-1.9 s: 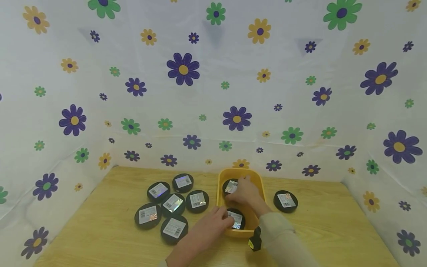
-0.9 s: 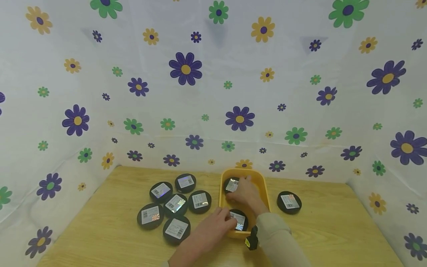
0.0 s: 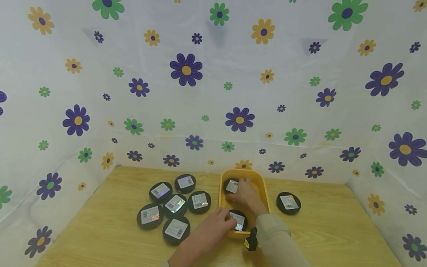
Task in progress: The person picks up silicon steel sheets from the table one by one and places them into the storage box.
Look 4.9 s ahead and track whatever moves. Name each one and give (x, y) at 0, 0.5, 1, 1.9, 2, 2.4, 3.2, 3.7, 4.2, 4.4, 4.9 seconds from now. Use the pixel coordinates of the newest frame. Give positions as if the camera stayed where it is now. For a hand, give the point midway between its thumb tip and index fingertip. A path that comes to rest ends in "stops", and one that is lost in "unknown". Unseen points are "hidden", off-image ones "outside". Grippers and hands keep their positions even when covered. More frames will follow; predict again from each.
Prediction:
right hand: (226, 186) (226, 187) (230, 181) (264, 173) (272, 177) (282, 187) (281, 196) stops

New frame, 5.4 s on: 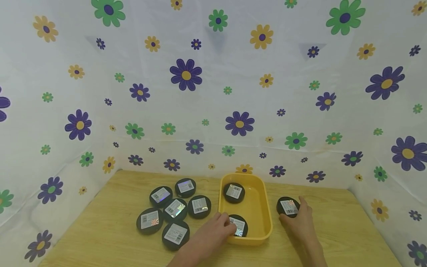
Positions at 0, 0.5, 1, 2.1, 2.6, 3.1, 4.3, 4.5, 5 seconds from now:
black round steel sheet with label: (289, 208) (288, 207) (289, 208) (288, 200) (280, 198) (270, 199) (258, 204) (257, 203) (254, 203)
right hand: (280, 202) (280, 202) (280, 202) (280, 196) (272, 194) (262, 194) (251, 199) (250, 198) (246, 198)

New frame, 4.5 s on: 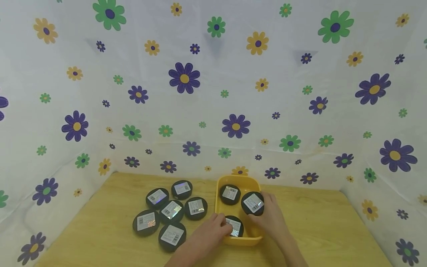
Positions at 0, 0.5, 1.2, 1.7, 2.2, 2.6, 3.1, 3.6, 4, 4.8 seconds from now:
black round steel sheet with label: (253, 203) (250, 204) (248, 206) (247, 208) stops
right hand: (246, 199) (242, 199) (240, 201) (240, 203) (240, 206) (240, 207) (241, 207) (242, 204) (248, 204) (253, 209)

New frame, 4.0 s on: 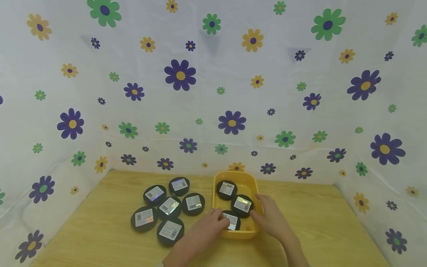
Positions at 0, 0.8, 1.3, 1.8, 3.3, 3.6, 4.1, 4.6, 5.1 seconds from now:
left hand: (216, 222) (216, 223) (216, 223) (217, 223) (217, 223) (217, 222) (217, 224) (218, 223) (204, 209)
right hand: (244, 199) (249, 203) (243, 215) (243, 221) (243, 226) stops

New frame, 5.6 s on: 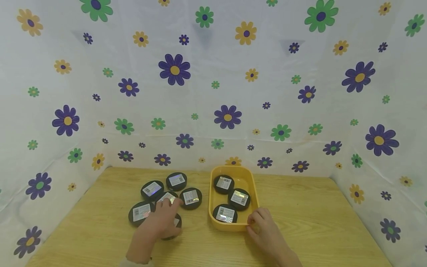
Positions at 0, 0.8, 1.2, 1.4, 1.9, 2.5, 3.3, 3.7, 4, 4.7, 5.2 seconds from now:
black round steel sheet with label: (168, 225) (168, 225) (168, 225) (168, 225) (168, 226) (171, 223) (171, 221) (173, 219) (177, 217) (189, 207) (203, 199)
left hand: (178, 212) (173, 216) (173, 216) (173, 216) (173, 216) (175, 216) (174, 215) (177, 213) (180, 211) (191, 201) (204, 194)

